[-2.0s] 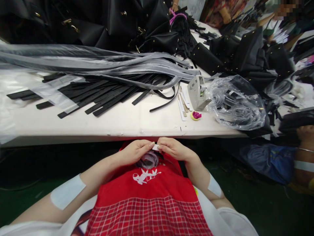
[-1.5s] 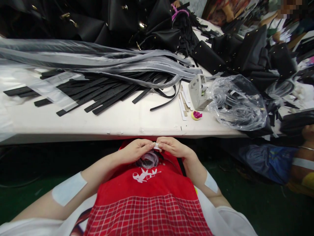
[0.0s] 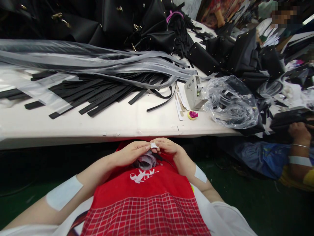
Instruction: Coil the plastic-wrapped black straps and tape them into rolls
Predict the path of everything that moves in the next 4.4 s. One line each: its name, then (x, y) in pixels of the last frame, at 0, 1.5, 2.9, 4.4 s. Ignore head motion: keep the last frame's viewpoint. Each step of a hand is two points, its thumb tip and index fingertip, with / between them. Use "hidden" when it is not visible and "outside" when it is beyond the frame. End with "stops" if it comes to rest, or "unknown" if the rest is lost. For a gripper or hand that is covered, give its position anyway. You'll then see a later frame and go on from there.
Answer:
plastic-wrapped black strap: (146, 161) (141, 159) (139, 158) (142, 153)
white paper strip: (154, 145) (153, 141) (143, 147) (149, 147)
left hand: (153, 148)/(157, 153) (146, 144)/(146, 149) (142, 144)/(146, 146) (150, 152)/(146, 145)
right hand: (155, 144)/(156, 151) (164, 131)/(163, 117) (146, 150)/(146, 151) (149, 148)/(147, 146)

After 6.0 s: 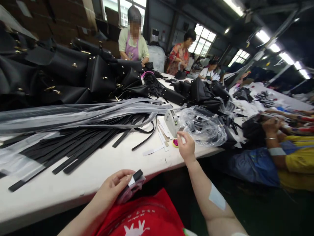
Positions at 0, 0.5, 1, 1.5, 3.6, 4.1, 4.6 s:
plastic-wrapped black strap: (132, 186) (137, 185) (141, 184) (131, 170) (213, 125) hidden hidden
plastic-wrapped black strap: (93, 127) (93, 127) (93, 127) (93, 127) (93, 127) (101, 129) (110, 157)
white paper strip: (132, 182) (136, 182) (139, 182) (132, 171) hidden hidden hidden
right hand: (179, 138)/(176, 134) (179, 122)/(180, 124) (182, 130)/(181, 133) (174, 138)/(175, 141) (202, 131)/(211, 128) unknown

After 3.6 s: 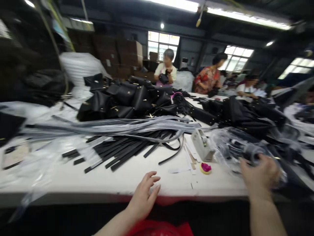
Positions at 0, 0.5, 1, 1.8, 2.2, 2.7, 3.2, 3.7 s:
plastic-wrapped black strap: (132, 134) (134, 139) (137, 166) (163, 197) (149, 201) outside outside (189, 179)
left hand: (156, 187)/(159, 182) (138, 150)/(139, 143) (164, 176)/(161, 176) (114, 180)/(117, 169) (120, 171)/(124, 171) unknown

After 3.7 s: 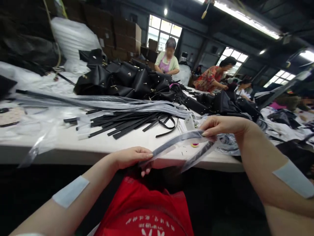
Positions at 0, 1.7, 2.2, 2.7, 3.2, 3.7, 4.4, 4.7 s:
plastic-wrapped black strap: (184, 138) hidden (165, 163) (164, 162) (171, 164) (159, 165) (161, 165) (154, 163)
right hand: (205, 137)/(204, 143) (174, 163)/(174, 148) unknown

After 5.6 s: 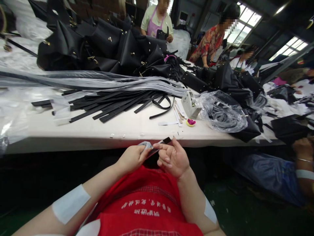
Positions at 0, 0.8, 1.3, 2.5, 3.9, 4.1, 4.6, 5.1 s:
plastic-wrapped black strap: (149, 148) (136, 178) (132, 176) (140, 180) (141, 185) (143, 182) stops
white paper strip: (168, 123) (168, 123) (163, 124) (158, 120) (147, 176) (148, 178) (146, 174) (147, 177)
left hand: (151, 149)/(146, 159) (145, 161)/(144, 165) (138, 161)/(141, 167) (143, 163)/(146, 168) (148, 170)/(147, 177) (150, 175)/(147, 183) (147, 172)/(145, 179) (148, 172)/(144, 170)
right hand: (172, 139)/(155, 148) (140, 174)/(141, 177) (165, 125)/(164, 122) (162, 127)/(159, 128) (148, 168)/(149, 171) (151, 161)/(149, 171) (148, 166)/(145, 169) (149, 175)/(147, 174)

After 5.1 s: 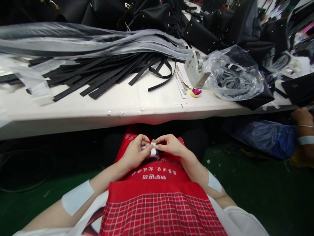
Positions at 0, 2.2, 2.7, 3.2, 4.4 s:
plastic-wrapped black strap: (150, 151) hidden hidden (160, 125) (160, 121)
white paper strip: (153, 149) hidden hidden (157, 126) (159, 124)
right hand: (154, 147)/(152, 146) (201, 82)/(202, 84) (211, 78)/(210, 83) (201, 96)/(201, 100) (156, 129)/(154, 123)

